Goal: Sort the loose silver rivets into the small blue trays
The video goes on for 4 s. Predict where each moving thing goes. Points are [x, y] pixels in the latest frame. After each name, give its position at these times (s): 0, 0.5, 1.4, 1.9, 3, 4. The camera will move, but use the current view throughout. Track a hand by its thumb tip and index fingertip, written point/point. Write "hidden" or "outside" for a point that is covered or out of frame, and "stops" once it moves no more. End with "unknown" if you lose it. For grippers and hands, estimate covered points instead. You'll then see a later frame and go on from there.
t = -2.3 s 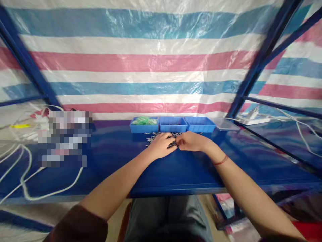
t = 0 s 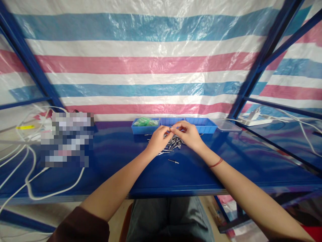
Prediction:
silver rivet: [171, 128] [177, 118] hidden hidden hidden hidden
left hand: [173, 132]/[173, 133] [170, 129]/[170, 123] [171, 147]/[173, 145] [172, 147]/[173, 142] [171, 136]/[171, 137] [171, 132]/[170, 134]
right hand: [172, 128]/[172, 129] [180, 119]/[178, 121] [178, 142]/[175, 144] [176, 143]/[175, 145] [174, 135]/[173, 137] [173, 130]/[172, 131]

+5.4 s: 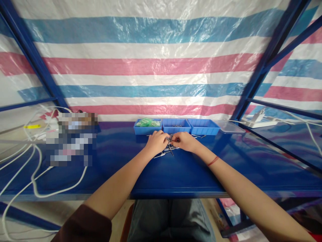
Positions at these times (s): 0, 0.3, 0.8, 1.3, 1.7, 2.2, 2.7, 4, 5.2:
left hand: [167, 139]/[170, 138] [167, 139]/[169, 138] [172, 130]/[172, 130] [171, 129]/[171, 129] [171, 131]/[173, 131] [160, 135]/[167, 133] [161, 140]/[164, 138] [168, 135]/[169, 137] [170, 130]/[169, 130]
right hand: [173, 143]/[173, 144] [178, 143]/[174, 143] [174, 131]/[174, 130] [173, 131]/[173, 129] [172, 130]/[175, 129] [179, 131]/[175, 131] [172, 144]/[168, 141] [173, 132]/[171, 133] [173, 128]/[173, 132]

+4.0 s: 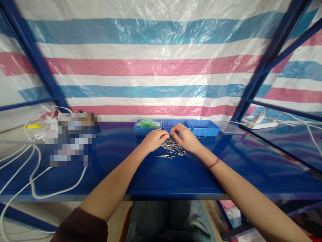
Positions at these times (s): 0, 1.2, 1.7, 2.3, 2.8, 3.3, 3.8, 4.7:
left hand: [169, 135]/[169, 138] [170, 130]/[170, 131] [163, 142]/[166, 143] [165, 133]/[167, 136] [173, 135]/[173, 133] [171, 131]/[171, 131] [167, 134]/[168, 133] [167, 129]/[170, 132]
right hand: [173, 133]/[171, 134] [173, 129]/[173, 132] [180, 130]/[179, 132] [174, 137]/[173, 139] [173, 131]/[173, 132] [176, 133]/[172, 132] [171, 150]/[169, 151] [172, 139]/[171, 141]

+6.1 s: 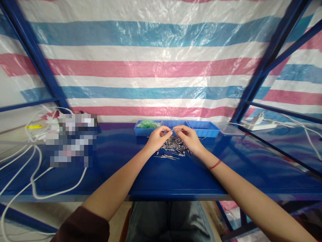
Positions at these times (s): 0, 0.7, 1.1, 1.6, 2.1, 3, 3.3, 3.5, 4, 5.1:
left hand: [172, 133]/[171, 132] [170, 132]/[169, 127] [167, 145]/[171, 145] [169, 146]/[168, 149] [170, 133]/[170, 135] [171, 133]/[171, 132] [171, 134]/[169, 131] [169, 138]/[171, 138] [172, 146]/[176, 147] [174, 146]/[179, 145]
right hand: [175, 130]/[172, 130] [175, 128]/[174, 132] [181, 125]/[182, 121] [177, 133]/[174, 131] [173, 134]/[172, 135] [175, 133]/[172, 133] [176, 129]/[173, 130] [181, 125]/[181, 125] [184, 143]/[178, 145] [184, 142]/[177, 146]

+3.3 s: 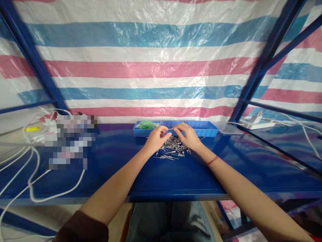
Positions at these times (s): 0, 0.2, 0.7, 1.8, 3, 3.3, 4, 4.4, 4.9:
left hand: [170, 134]/[168, 131] [168, 139]/[170, 138] [171, 146]/[176, 147] [174, 147]/[178, 146] [174, 147]/[176, 146] [174, 147]/[177, 146] [174, 136]/[174, 136] [173, 135]/[174, 134] [172, 135]/[173, 134]
right hand: [175, 129]/[172, 130] [180, 125]/[180, 125] [183, 143]/[177, 146] [183, 143]/[176, 146] [182, 143]/[179, 145] [182, 143]/[182, 146] [175, 136]/[176, 137] [174, 136]/[174, 136] [175, 134]/[177, 134]

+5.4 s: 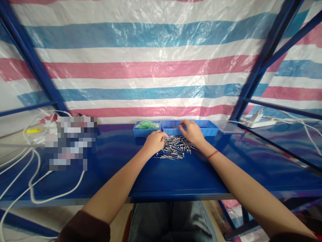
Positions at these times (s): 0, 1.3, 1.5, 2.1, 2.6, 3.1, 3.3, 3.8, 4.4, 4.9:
left hand: [162, 138]/[169, 138] [150, 132]/[156, 125] [149, 133]/[152, 125] [170, 159]/[175, 152] [167, 151]/[172, 146] [165, 156]/[167, 136] [160, 156]/[163, 136] [151, 178]/[154, 149] [164, 159]/[166, 140] [169, 149]/[172, 140]
right hand: [181, 127]/[180, 126] [172, 146]/[169, 147] [175, 143]/[171, 142] [195, 136]/[192, 136] [187, 148]/[181, 144] [189, 138]/[185, 138] [191, 135]/[188, 135] [194, 146]/[188, 135] [191, 172]/[183, 146] [173, 154]/[167, 145]

